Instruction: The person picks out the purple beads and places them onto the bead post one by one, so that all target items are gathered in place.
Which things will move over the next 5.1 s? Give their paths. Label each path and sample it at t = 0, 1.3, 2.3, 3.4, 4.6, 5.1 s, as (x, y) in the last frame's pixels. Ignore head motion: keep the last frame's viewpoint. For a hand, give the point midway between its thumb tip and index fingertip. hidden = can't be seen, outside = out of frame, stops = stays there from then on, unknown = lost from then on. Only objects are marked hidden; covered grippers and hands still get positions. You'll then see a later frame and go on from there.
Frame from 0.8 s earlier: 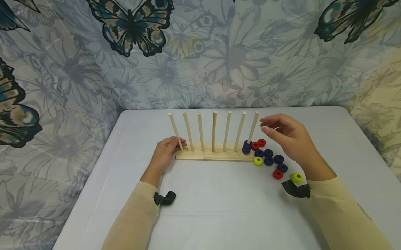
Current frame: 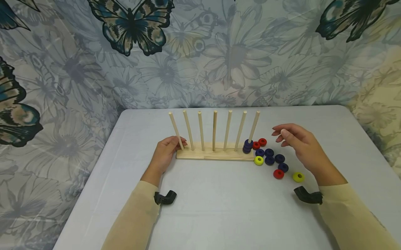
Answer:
purple bead: (279, 158) (279, 159) (281, 155) (283, 149) (282, 144) (278, 143)
right hand: (284, 130) (284, 151) (285, 151) (286, 149) (285, 145) (280, 144)

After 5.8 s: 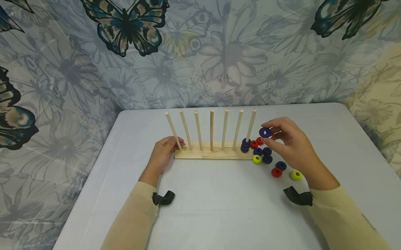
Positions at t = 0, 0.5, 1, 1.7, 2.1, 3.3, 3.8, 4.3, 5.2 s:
purple bead: (265, 133) (262, 123) (260, 115) (257, 110) (254, 113) (247, 138) stops
right hand: (269, 134) (267, 125) (264, 118) (260, 112) (256, 114) (258, 115) (262, 113) (266, 112) (295, 115)

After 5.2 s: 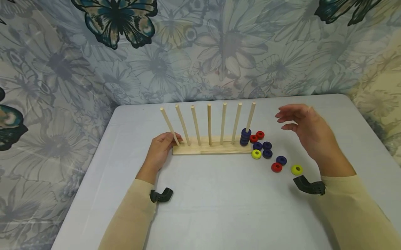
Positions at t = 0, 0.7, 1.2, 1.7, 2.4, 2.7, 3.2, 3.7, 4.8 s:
purple bead: (281, 160) (281, 160) (281, 160) (281, 158) (285, 149) (285, 148) (286, 145) (286, 144) (282, 139)
right hand: (297, 108) (293, 132) (290, 144) (284, 152) (287, 149) (288, 148) (289, 145) (288, 143) (286, 139)

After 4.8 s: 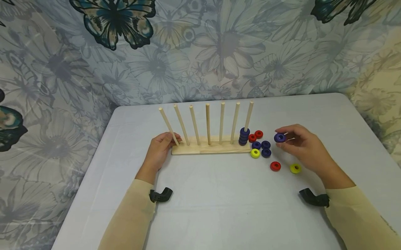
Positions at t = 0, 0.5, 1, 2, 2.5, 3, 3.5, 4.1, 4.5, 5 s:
purple bead: (280, 138) (274, 136) (266, 131) (253, 113) (254, 104) (256, 102) (254, 102) (253, 100) (250, 106) (248, 115)
right hand: (284, 138) (278, 137) (271, 133) (257, 116) (258, 106) (259, 103) (257, 104) (255, 102) (251, 103) (253, 104)

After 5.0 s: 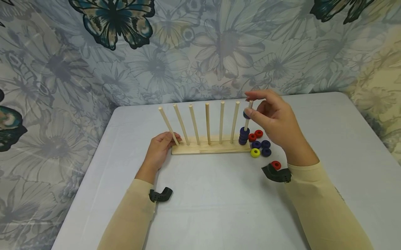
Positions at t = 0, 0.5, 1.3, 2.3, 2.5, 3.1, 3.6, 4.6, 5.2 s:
purple bead: (247, 114) (246, 127) stops
right hand: (252, 103) (258, 103) (280, 99) (288, 113) (286, 118) (275, 129) (270, 140) stops

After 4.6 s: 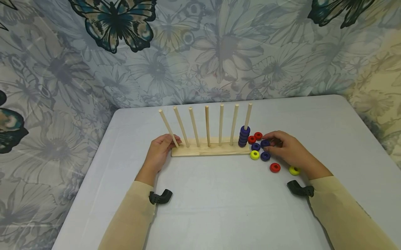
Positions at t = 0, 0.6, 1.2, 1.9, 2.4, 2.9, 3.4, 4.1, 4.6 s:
purple bead: (265, 144) (266, 142) (266, 139) (268, 134) (269, 130) (260, 126) (253, 114) (252, 103) (248, 106)
right hand: (270, 144) (269, 142) (270, 140) (273, 134) (275, 132) (267, 128) (261, 115) (260, 104) (255, 107)

